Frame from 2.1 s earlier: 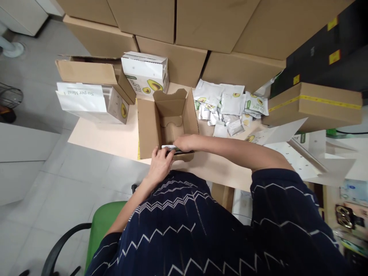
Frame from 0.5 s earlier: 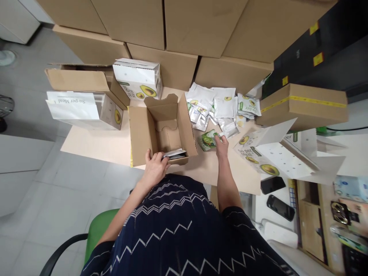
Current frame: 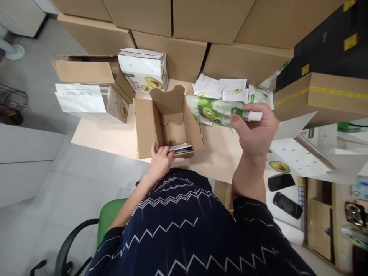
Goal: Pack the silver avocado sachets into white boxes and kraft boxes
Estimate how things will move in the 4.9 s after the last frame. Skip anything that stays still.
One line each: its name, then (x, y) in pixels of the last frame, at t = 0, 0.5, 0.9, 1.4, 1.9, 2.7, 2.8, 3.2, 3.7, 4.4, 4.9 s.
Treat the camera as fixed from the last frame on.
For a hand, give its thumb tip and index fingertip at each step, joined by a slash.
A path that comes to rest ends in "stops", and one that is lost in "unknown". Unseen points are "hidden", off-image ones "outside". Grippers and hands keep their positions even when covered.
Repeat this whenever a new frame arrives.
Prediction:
open kraft box: (170, 124) (170, 124) (170, 124) (167, 120) (165, 123) (161, 127) (161, 127) (161, 127) (166, 126) (166, 130) (166, 130)
green spout pouch: (216, 112) (173, 143) (175, 145) (171, 146) (174, 148) (174, 148) (174, 148) (174, 148) hidden hidden hidden
white avocado sachet: (235, 90) (235, 90) (235, 90) (235, 90) (233, 92) (206, 94) (181, 108) (166, 142) (169, 144) (173, 141) (173, 141)
left hand: (174, 157)/(174, 154) (175, 155)/(175, 153) (176, 156)/(174, 153) (170, 154)/(169, 152) (166, 157)/(167, 157) (168, 158)/(167, 156) (168, 158)/(167, 156) (168, 158)/(167, 156) (162, 149)/(164, 145) (162, 146)/(165, 147) (164, 146)/(167, 145)
right hand: (227, 116)/(229, 111) (175, 143)/(174, 145) (177, 146)/(177, 148) (171, 145)/(169, 146) (219, 106)/(234, 95) (219, 109)/(211, 97) (202, 116)/(192, 108) (174, 140)/(171, 142) (174, 145)/(172, 144) (197, 109)/(193, 107) (227, 123)/(231, 118)

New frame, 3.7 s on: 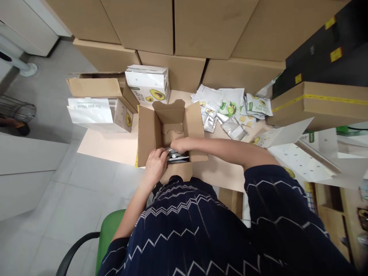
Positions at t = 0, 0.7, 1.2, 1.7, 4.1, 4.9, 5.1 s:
silver spout pouch: (233, 129) (233, 129) (235, 128) (210, 101) hidden hidden hidden
green spout pouch: (228, 107) (228, 107) (228, 107) hidden hidden (175, 100) (171, 125)
right hand: (178, 152)/(177, 151) (200, 117)/(196, 115) (229, 129)/(232, 124) (224, 110)/(221, 110) unknown

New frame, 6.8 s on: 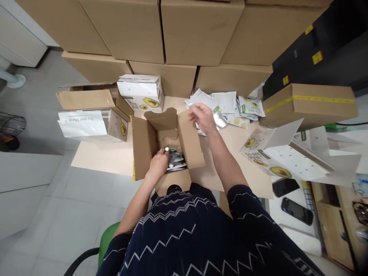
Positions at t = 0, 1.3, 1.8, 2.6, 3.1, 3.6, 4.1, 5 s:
white avocado sachet: (204, 100) (230, 90) (167, 133) (168, 146) (172, 146) (174, 147) (174, 147) hidden
white avocado sachet: hidden (201, 114) (201, 114) (201, 114) (201, 114) (201, 114) (208, 111) (163, 138)
left hand: (167, 156)/(168, 154) (168, 157)/(169, 154) (168, 157)/(169, 155) (162, 156)/(166, 149) (163, 148)/(164, 146) (164, 149)/(165, 150) stops
right hand: (188, 109)/(186, 109) (218, 114)/(221, 104) (174, 127)/(173, 126) (169, 148)/(167, 148) (167, 142)/(166, 144) (206, 121)/(204, 108) (211, 113)/(210, 108) (172, 135)/(166, 134)

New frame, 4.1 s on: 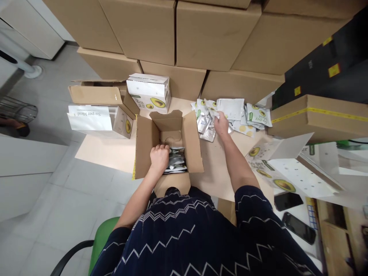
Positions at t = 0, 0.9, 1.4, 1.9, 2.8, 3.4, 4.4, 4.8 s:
white avocado sachet: (214, 116) (166, 140) (172, 145) (177, 147) (177, 146) (177, 146) hidden hidden
silver spout pouch: hidden (211, 123) (211, 123) (211, 123) (198, 120) (183, 116) (173, 142) (172, 140)
right hand: (217, 118)/(216, 112) (176, 137)/(170, 135) (171, 146)/(171, 145) (168, 142)/(166, 142) unknown

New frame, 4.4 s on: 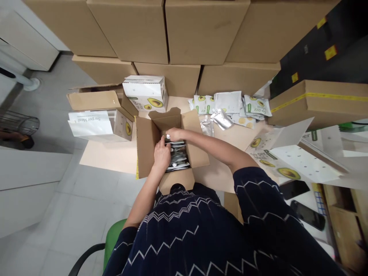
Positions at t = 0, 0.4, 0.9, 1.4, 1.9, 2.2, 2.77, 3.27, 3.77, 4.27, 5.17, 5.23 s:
silver spout pouch: (223, 120) (223, 120) (224, 113) (227, 104) (166, 129) (173, 136) (173, 137) (173, 137) (173, 137) (173, 137) hidden hidden
white avocado sachet: (228, 102) (228, 102) (228, 102) (228, 102) (228, 102) (228, 102) (228, 102) (228, 102) (225, 113) (223, 122) (162, 129) (161, 131)
right hand: (171, 141)/(169, 139) (192, 107)/(189, 105) unknown

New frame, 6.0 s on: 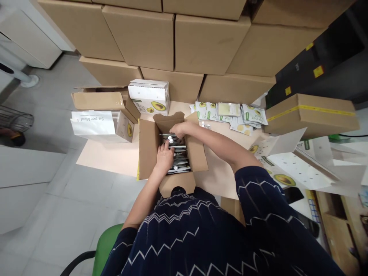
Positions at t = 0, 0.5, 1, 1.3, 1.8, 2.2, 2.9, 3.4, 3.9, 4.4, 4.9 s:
white avocado sachet: (212, 110) (212, 110) (212, 110) (212, 110) (212, 110) (217, 110) (207, 134) (170, 123) (171, 123) (169, 135) (171, 136)
right hand: (180, 141)/(174, 137) (176, 140)/(172, 140) (174, 140)/(166, 136) (192, 102)/(190, 100) (209, 121)/(208, 118) (222, 114)/(220, 113) (215, 131)/(213, 134) (188, 119)/(181, 121) (184, 120)/(178, 120) (177, 134)/(173, 134) (170, 136)/(168, 135)

